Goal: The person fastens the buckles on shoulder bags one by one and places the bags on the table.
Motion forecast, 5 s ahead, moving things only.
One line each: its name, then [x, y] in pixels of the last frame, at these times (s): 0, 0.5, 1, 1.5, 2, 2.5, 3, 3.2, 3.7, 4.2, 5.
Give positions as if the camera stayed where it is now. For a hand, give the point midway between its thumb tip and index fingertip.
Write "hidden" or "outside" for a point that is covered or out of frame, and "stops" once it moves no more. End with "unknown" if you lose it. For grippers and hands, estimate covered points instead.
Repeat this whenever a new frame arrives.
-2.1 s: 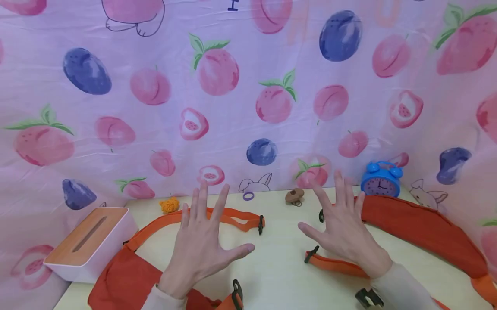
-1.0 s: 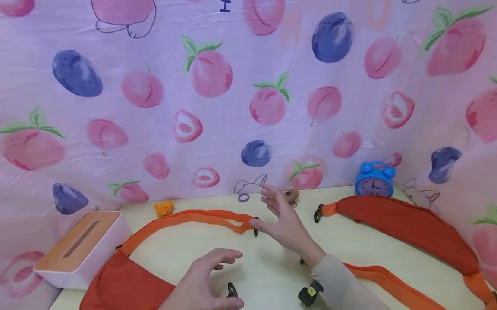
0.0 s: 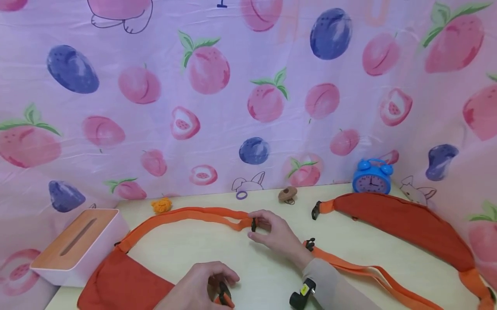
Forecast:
red-orange shoulder bag with buckle strap: [123, 282] [123, 283] [128, 281] [130, 281] [130, 281] [131, 281] [133, 281] [139, 280] [146, 277] stops
left hand: [238, 280] [233, 276] [231, 267] [232, 254] [232, 252] [232, 253] [232, 244] [232, 237] [236, 226] [237, 227] [238, 230]

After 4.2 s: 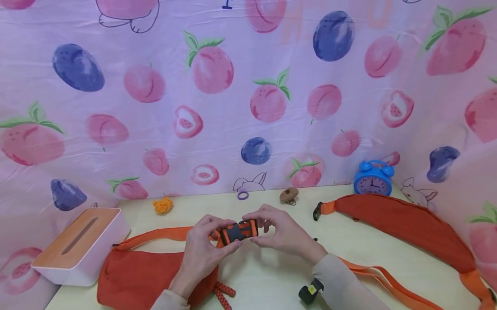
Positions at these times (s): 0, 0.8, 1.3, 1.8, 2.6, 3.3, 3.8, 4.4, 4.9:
left hand: [239, 227] [240, 229] [240, 231] [240, 231] [241, 232] [241, 230] [242, 226] [262, 222] [285, 222]
right hand: [247, 222] [247, 226] [246, 228] [245, 228] [244, 229] [247, 222] [264, 198] [297, 180] [313, 171]

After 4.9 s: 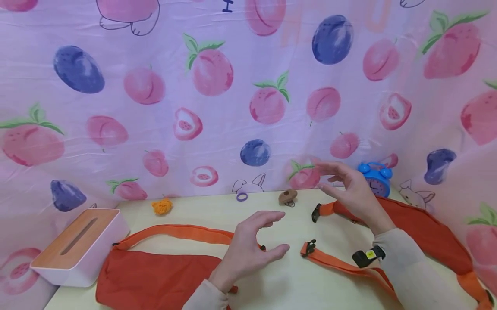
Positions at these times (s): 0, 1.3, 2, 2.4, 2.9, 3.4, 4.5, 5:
red-orange shoulder bag with buckle strap: [408, 225] [408, 225] [408, 225] [405, 224] [403, 225] [392, 226] [380, 227] [379, 227]
left hand: [284, 223] [305, 193] [317, 208] [317, 213] [314, 213] [310, 208] [297, 214] [299, 216]
right hand: [312, 173] [314, 219] [307, 239] [305, 247] [304, 254] [312, 244] [325, 227] [324, 224]

